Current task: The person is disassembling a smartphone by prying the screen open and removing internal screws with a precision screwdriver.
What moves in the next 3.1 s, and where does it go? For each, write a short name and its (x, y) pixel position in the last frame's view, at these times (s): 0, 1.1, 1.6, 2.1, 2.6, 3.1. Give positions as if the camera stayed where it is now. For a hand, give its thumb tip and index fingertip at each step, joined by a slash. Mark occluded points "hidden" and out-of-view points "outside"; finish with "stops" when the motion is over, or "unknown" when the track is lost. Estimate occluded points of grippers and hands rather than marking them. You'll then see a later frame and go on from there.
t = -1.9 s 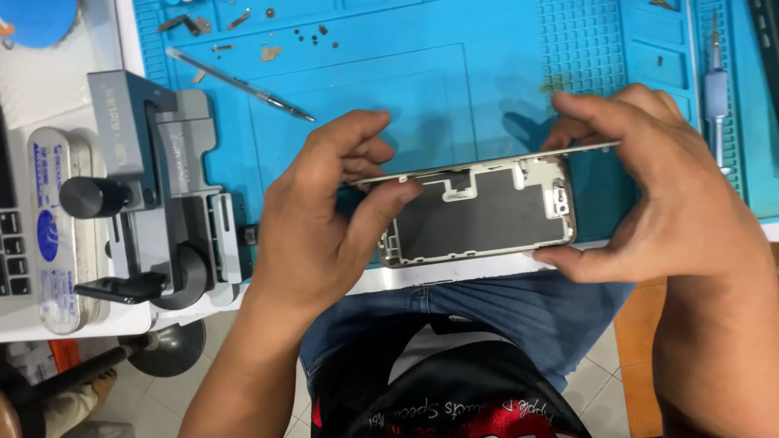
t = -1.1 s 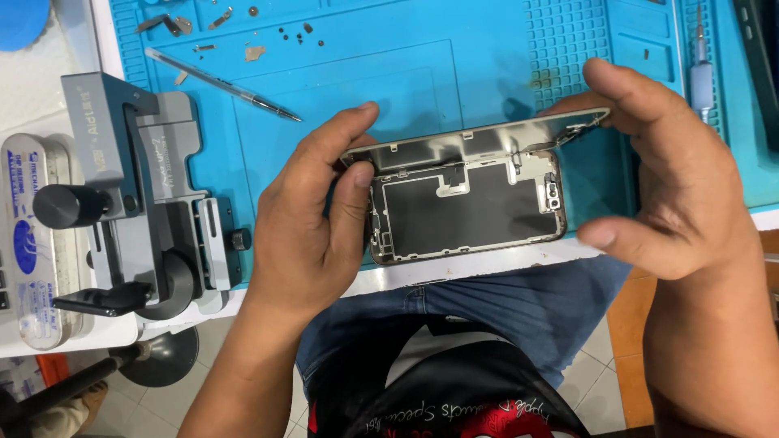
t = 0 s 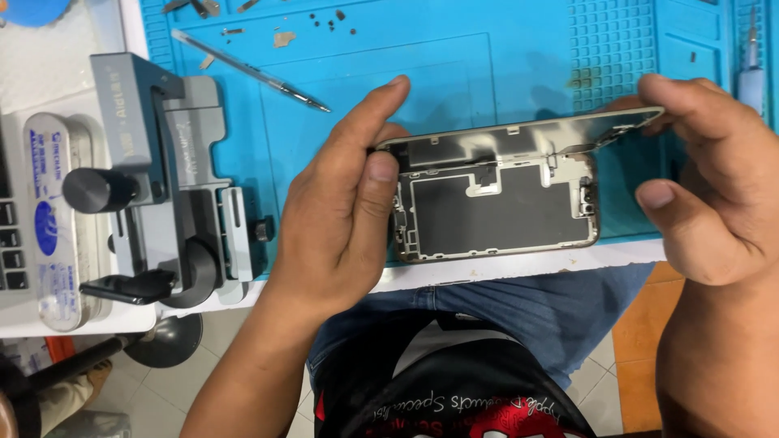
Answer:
left hand: (381, 167)/(389, 93) (395, 168)/(404, 102) (393, 166)/(401, 101) (394, 164)/(402, 98) (395, 172)/(403, 106) (393, 178)/(408, 115)
right hand: (650, 183)/(653, 80) (739, 158)/(756, 58) (772, 140)/(772, 118) outside (737, 114)/outside (674, 190)/(693, 72)

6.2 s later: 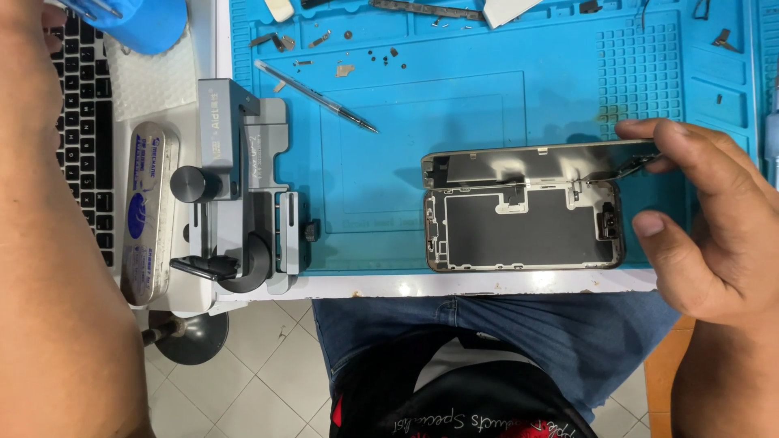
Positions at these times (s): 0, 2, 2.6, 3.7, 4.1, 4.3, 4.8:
blue precision screwdriver: hidden hidden hidden (33, 0) (51, 0) (56, 2) (242, 83)
left hand: outside/(53, 10) outside/(14, 47) outside/(71, 22) (3, 6)/(56, 2) outside outside (272, 197)/(263, 186)

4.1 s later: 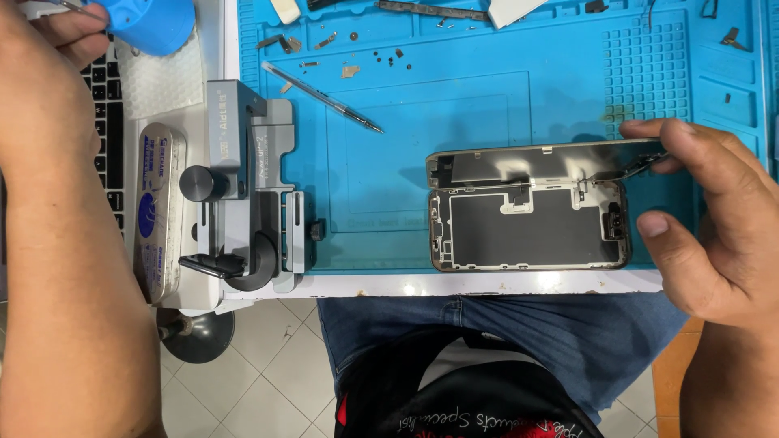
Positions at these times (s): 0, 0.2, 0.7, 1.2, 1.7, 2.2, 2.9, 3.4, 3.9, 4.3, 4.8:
smartphone screen panel: (545, 163) (546, 163) (540, 165) (547, 166) (580, 154) (534, 147) (529, 149) (529, 155) (531, 155) (537, 157) (541, 156)
blue precision screwdriver: (63, 4) (68, 5) (248, 83) (507, 196) (498, 187) (564, 175) (555, 183) (537, 198) (537, 201) (554, 201) (567, 200)
left hand: (12, 10)/outside (10, 6)/outside (277, 195)/(269, 185) (508, 223)/(506, 221) (500, 216)/(497, 206) (458, 189)/(484, 169) (455, 187)/(481, 169) (455, 188)/(481, 166) (462, 191)/(484, 180) (477, 205)/(484, 198) (479, 210)/(481, 210)
right hand: (649, 216)/(667, 124) (648, 214)/(666, 125) (652, 214)/(668, 132) (656, 213)/(670, 133) (490, 239)/(543, 146) (537, 204)/(628, 129) (528, 207)/(605, 140) (505, 228)/(576, 175) (530, 210)/(578, 189) (565, 203)/(597, 177) (569, 202)/(629, 171)

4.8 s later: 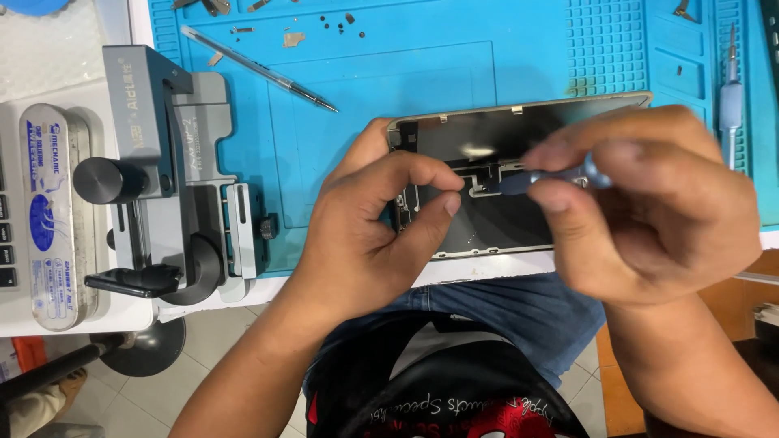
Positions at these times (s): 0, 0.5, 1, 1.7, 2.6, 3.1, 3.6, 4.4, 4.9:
blue precision screwdriver: (545, 179) (566, 166) (607, 183) (511, 211) (508, 209) (504, 218) (717, 225) (576, 248) hidden
left hand: (449, 194)/(452, 194) (454, 198)/(459, 195) (464, 203)/(464, 202) (444, 188)/(438, 199) (443, 188)/(437, 199) (443, 189)/(437, 198) stops
right hand: (545, 181)/(614, 144) (586, 169)/(667, 117) (642, 184)/(687, 150) (515, 204)/(493, 193) (508, 220)/(482, 199) (519, 228)/(498, 200) (766, 236)/(715, 196) (585, 276)/(549, 198) (526, 258)/(502, 196)

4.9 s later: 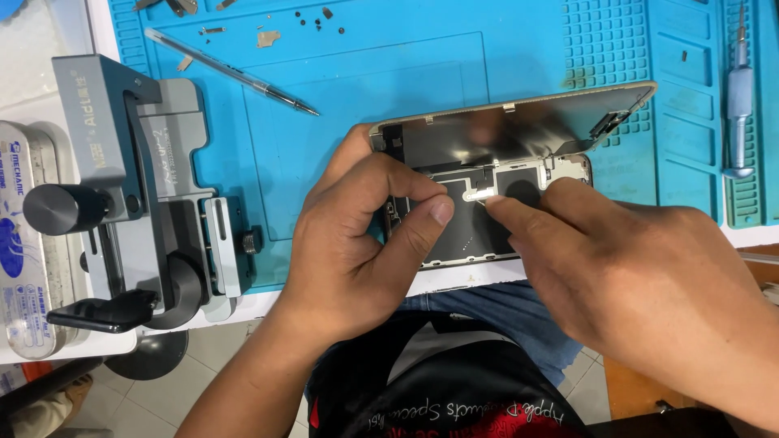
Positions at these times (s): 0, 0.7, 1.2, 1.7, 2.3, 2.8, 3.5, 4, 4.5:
blue precision screwdriver: hidden hidden hidden (525, 215) (482, 209) (492, 217) (476, 238) (462, 248) (488, 243)
right hand: (527, 260)/(500, 196) (520, 249)/(499, 180) (523, 236)/(501, 173) (517, 211)/(494, 185) (484, 199)/(492, 194) (494, 194)/(493, 188) (511, 191)/(498, 193) (511, 183)/(504, 202) (503, 200)/(501, 209)

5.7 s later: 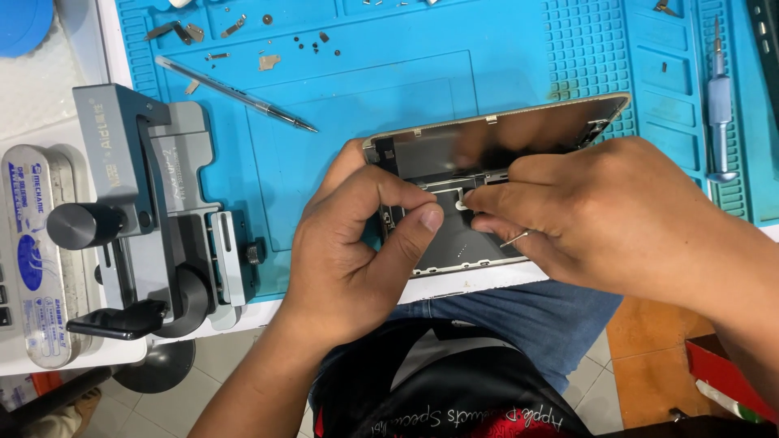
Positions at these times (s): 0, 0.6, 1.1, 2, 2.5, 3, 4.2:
smartphone screen panel: (494, 141) (494, 141) (494, 141) (496, 142) (501, 160) (498, 155) (485, 168)
blue precision screwdriver: (520, 237) (497, 252) (530, 245) (496, 250) (551, 16) (691, 28) (712, 111)
small silver metal bracket: hidden hidden (483, 218) hidden hidden (453, 70) (453, 70)
left hand: (431, 207)/(425, 206) (431, 209)/(426, 208) (431, 211)/(426, 209) (433, 212)/(430, 209) (427, 210)/(426, 207) (429, 212)/(424, 210) (421, 71)/(424, 70)
right hand: (492, 222)/(475, 203) (535, 192)/(526, 216) (516, 225)/(493, 204) (509, 205)/(526, 219) (494, 49)/(500, 53) (605, 114)/(557, 64) (597, 165)/(571, 133)

